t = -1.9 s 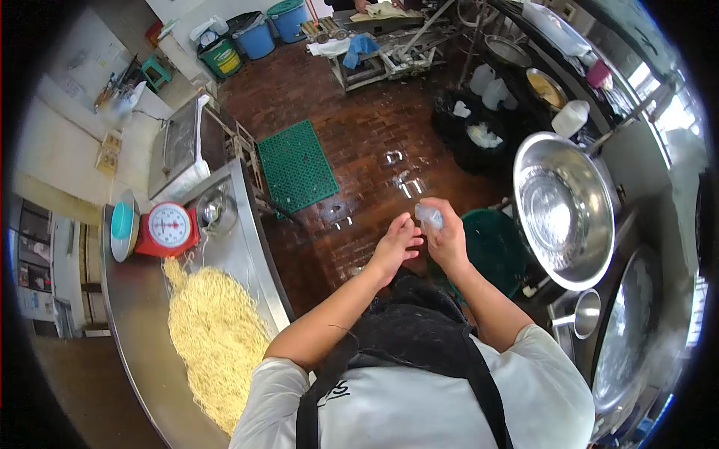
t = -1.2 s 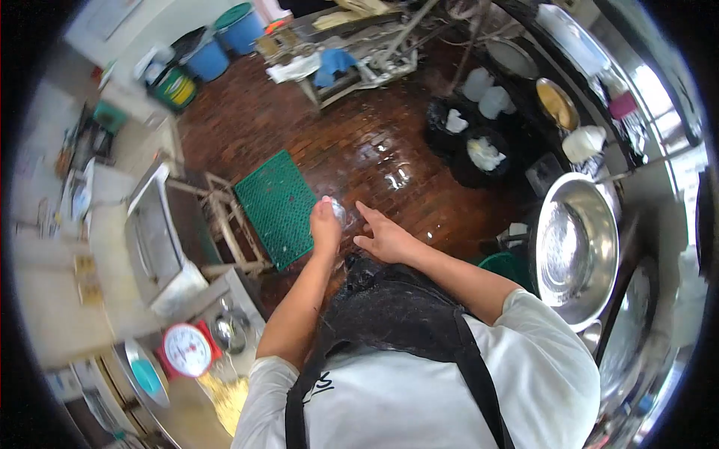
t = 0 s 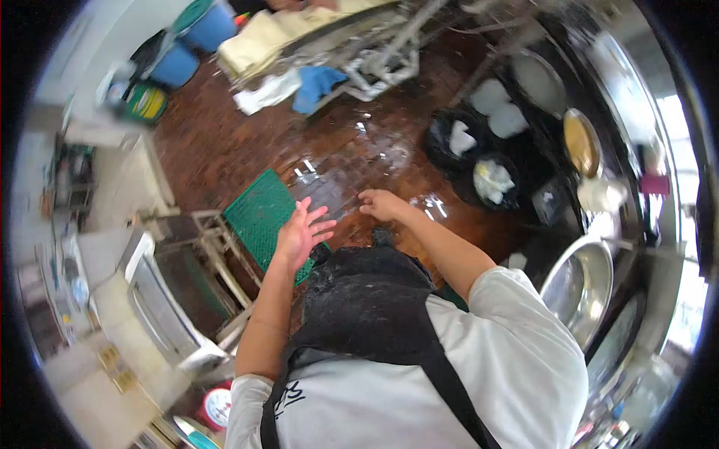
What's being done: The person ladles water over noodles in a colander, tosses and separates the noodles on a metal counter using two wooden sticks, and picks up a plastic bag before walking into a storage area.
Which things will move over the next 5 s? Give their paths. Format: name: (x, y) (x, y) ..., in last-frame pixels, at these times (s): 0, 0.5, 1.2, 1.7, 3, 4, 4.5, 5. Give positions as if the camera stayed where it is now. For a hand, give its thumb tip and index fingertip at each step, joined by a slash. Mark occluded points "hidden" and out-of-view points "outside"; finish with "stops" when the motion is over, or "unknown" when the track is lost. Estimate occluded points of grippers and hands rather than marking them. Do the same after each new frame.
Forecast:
left hand: (300, 201)/(311, 200) (177, 256)/(190, 250) (112, 180)/(120, 179) (84, 172)/(83, 175) (49, 174)/(48, 176) (46, 156)/(46, 152) (50, 141)/(51, 140) (57, 108)/(59, 105)
right hand: (361, 210)/(361, 197) (209, 233)/(207, 223) (119, 159)/(119, 156) (85, 158)/(81, 154) (44, 165)/(45, 164) (51, 145)/(51, 143) (50, 131)/(49, 130) (61, 100)/(62, 97)

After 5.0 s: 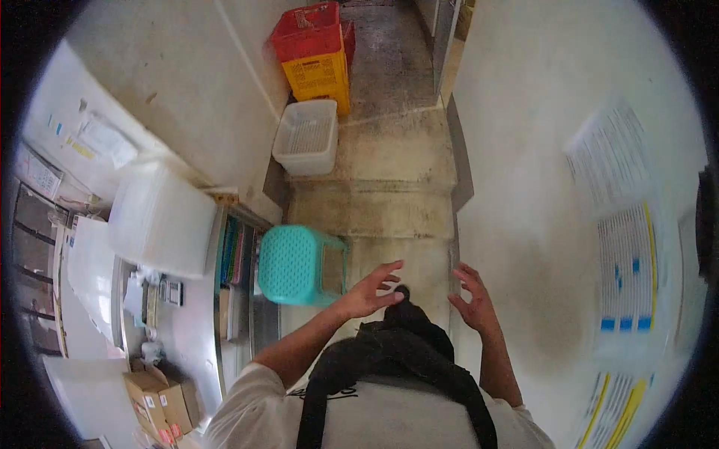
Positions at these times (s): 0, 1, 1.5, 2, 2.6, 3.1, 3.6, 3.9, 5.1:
left hand: (401, 296)/(402, 263) outside outside outside outside outside outside outside outside
right hand: (451, 294)/(456, 269) (420, 0)/(421, 0) outside outside outside outside outside outside outside

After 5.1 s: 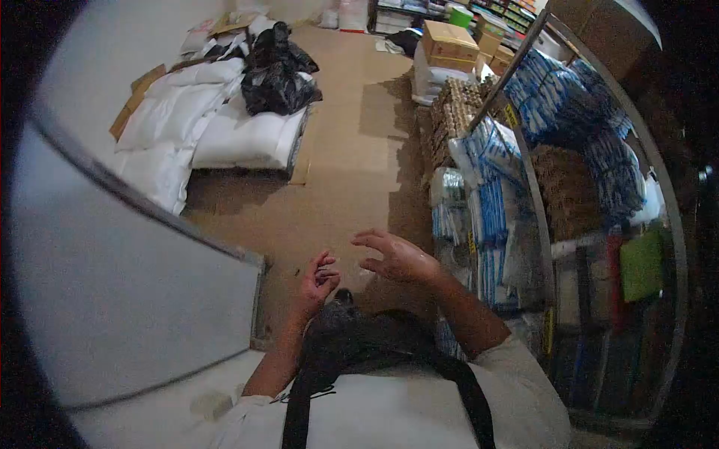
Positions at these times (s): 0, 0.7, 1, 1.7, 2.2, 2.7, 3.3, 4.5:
left hand: (339, 278)/(327, 253) (381, 75)/(376, 69) (366, 48)/(363, 45) (384, 3)/(385, 2) outside outside outside (509, 17)/(511, 20)
right hand: (363, 264)/(355, 241) (407, 70)/(404, 64) (388, 36)/(386, 34) (398, 3)/(398, 3) outside outside outside (512, 20)/(516, 23)

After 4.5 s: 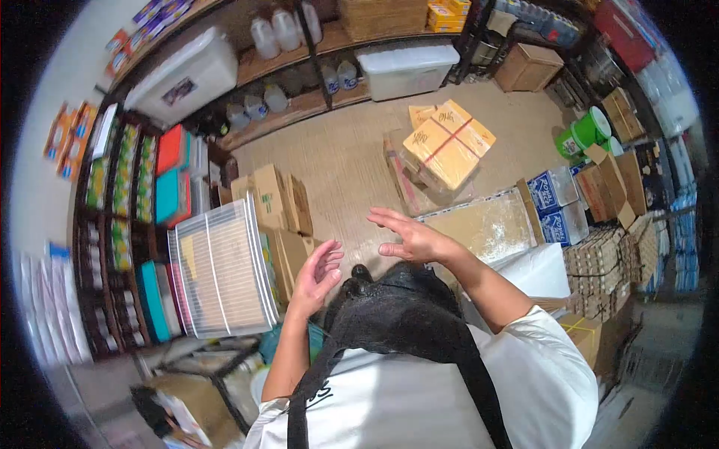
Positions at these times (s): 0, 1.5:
left hand: (340, 272)/(331, 242) outside
right hand: (381, 253)/(371, 217) (395, 2)/(405, 3)

